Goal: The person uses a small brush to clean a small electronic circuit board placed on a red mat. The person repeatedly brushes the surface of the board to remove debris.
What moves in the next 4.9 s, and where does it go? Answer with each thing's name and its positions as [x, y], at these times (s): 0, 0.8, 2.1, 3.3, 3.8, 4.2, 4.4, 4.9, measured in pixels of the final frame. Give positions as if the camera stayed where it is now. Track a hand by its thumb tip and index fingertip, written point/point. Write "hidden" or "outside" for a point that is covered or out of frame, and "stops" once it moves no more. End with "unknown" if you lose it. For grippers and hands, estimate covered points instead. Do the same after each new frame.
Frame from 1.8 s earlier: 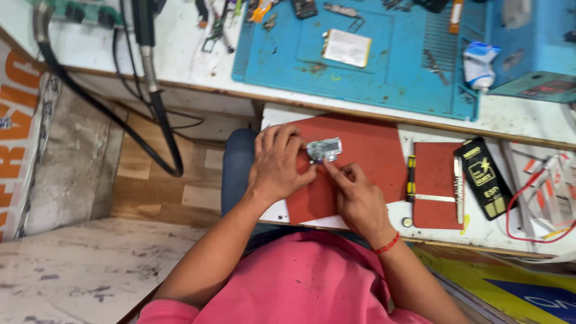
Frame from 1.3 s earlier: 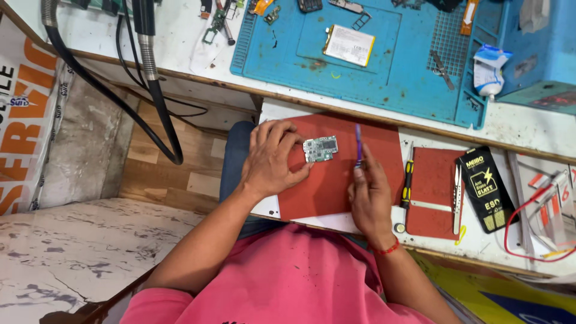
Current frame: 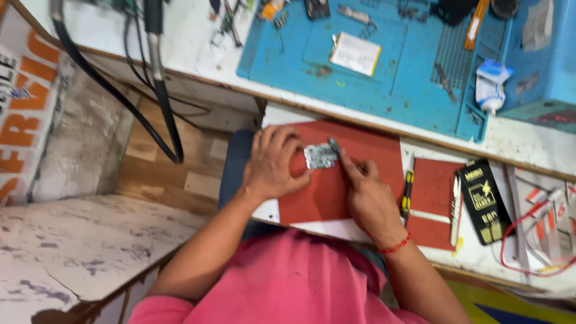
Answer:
small purple-handled brush: [338, 150] [335, 140] [331, 168] [328, 149] [325, 151] [325, 149] [333, 148] [343, 162]
left hand: [310, 170]/[302, 146] [312, 168]/[304, 139] [316, 171]/[311, 146] [296, 165]/[292, 160] [294, 163]/[287, 157] [285, 154]/[276, 134] [314, 172]/[308, 135] [321, 172]/[318, 146]
right hand: [353, 186]/[337, 156] [351, 180]/[333, 153] [338, 182]/[330, 161] [331, 172]/[335, 145] [333, 171]/[331, 148] [333, 169]/[331, 147] [340, 170]/[343, 143] [347, 185]/[342, 161]

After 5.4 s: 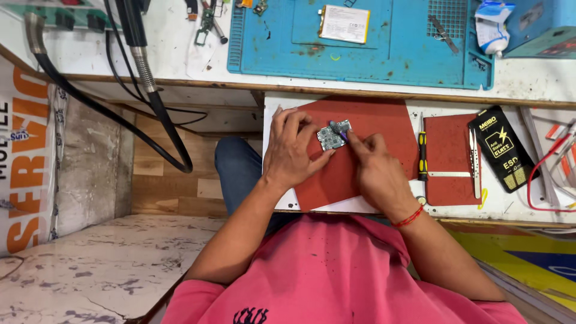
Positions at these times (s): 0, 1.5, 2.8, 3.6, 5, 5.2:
small purple-handled brush: [342, 134] [334, 141] [336, 143] [338, 137] [347, 126] [350, 116]
right hand: [364, 160]/[350, 132] [356, 166]/[339, 140] [354, 166]/[336, 139] [359, 165]/[340, 138] [367, 163]/[348, 137] [368, 150]/[352, 123]

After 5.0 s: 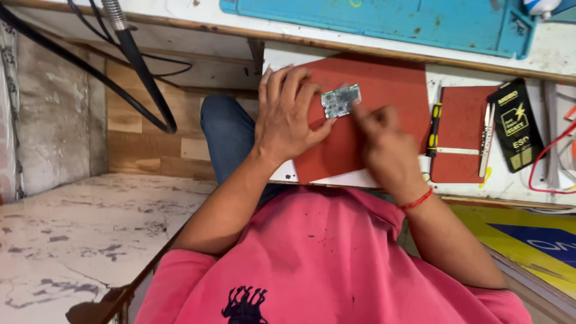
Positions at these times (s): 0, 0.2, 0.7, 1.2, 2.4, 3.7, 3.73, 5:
small purple-handled brush: [352, 100] [357, 89] [349, 96] [339, 111] [347, 103] [335, 114] stops
right hand: [371, 143]/[353, 112] [373, 128]/[359, 97] [374, 137]/[355, 105] [367, 145]/[346, 113] [367, 141]/[352, 108] [365, 146]/[340, 116] [366, 144]/[343, 116] [366, 142]/[341, 108]

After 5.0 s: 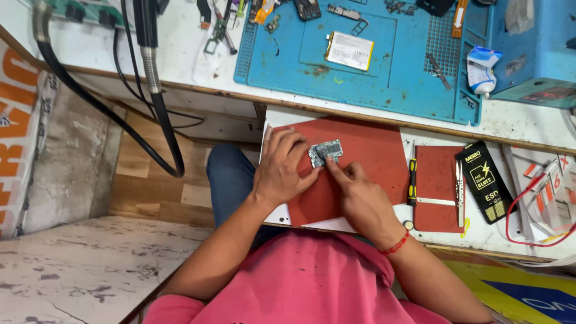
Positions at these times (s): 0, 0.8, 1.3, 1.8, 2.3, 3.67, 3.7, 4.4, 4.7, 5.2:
small purple-handled brush: [325, 157] [333, 155] [340, 158] [378, 144] [325, 160] [331, 160] [332, 157] [324, 164] stops
right hand: [352, 183]/[329, 153] [356, 184]/[337, 155] [357, 181]/[341, 153] [377, 169]/[383, 151] [348, 190]/[332, 166] [356, 189]/[337, 156] [356, 189]/[337, 156] [348, 188]/[330, 161] [351, 193]/[332, 161] [348, 187]/[327, 160]

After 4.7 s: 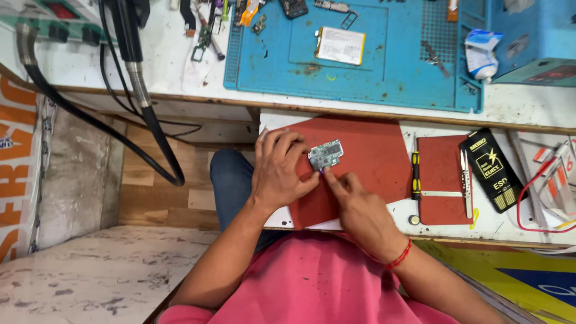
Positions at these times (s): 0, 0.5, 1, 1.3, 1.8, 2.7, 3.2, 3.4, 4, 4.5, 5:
small purple-handled brush: [322, 167] [319, 166] [327, 163] [334, 160] [329, 167] [341, 168] [335, 167] [338, 153] [324, 168] [323, 170] [319, 172]
small circuit board: [326, 155] [324, 156] [324, 155] [323, 158] [322, 164] [325, 171] [325, 166] [324, 165] [327, 165] [327, 159] [322, 161]
left hand: [317, 176]/[304, 151] [316, 174]/[303, 150] [317, 173]/[303, 151] [317, 173]/[304, 152] [315, 180]/[302, 160] [323, 185]/[311, 149] [317, 183]/[305, 160] [318, 182]/[307, 159] [320, 180]/[310, 159] [315, 177]/[304, 154] [313, 181]/[303, 148]
right hand: [351, 197]/[330, 166] [348, 191]/[324, 165] [347, 187]/[329, 162] [354, 188]/[336, 158] [351, 194]/[330, 169] [365, 188]/[343, 157] [356, 199]/[333, 171] [359, 192]/[339, 161] [357, 192]/[336, 160] [354, 189]/[329, 163] [346, 191]/[318, 167]

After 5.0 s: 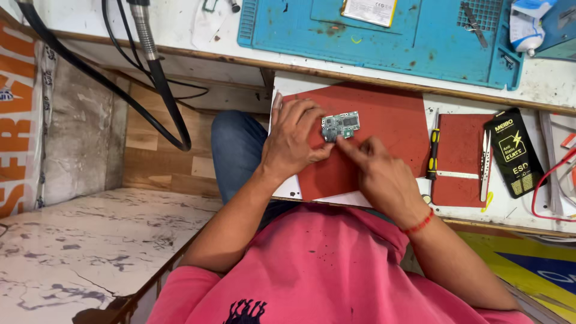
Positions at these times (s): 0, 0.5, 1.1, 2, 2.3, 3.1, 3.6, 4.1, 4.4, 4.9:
small purple-handled brush: [336, 138] [353, 120] [348, 136] [346, 134] [354, 119] [346, 123] [347, 118] [344, 130] [341, 138] [347, 138]
left hand: [328, 146]/[322, 110] [331, 144]/[325, 118] [332, 141]/[327, 118] [330, 143]/[325, 115] [332, 147]/[320, 121] [332, 143]/[318, 121] [332, 143]/[317, 121] [369, 174]/[363, 136] outside [454, 276]/[473, 209]
right hand: [362, 159]/[335, 132] [374, 159]/[353, 131] [374, 161]/[352, 134] [365, 158]/[348, 133] [372, 161]/[354, 131] [371, 158]/[354, 129] [368, 155]/[352, 124] [356, 161]/[345, 136] stops

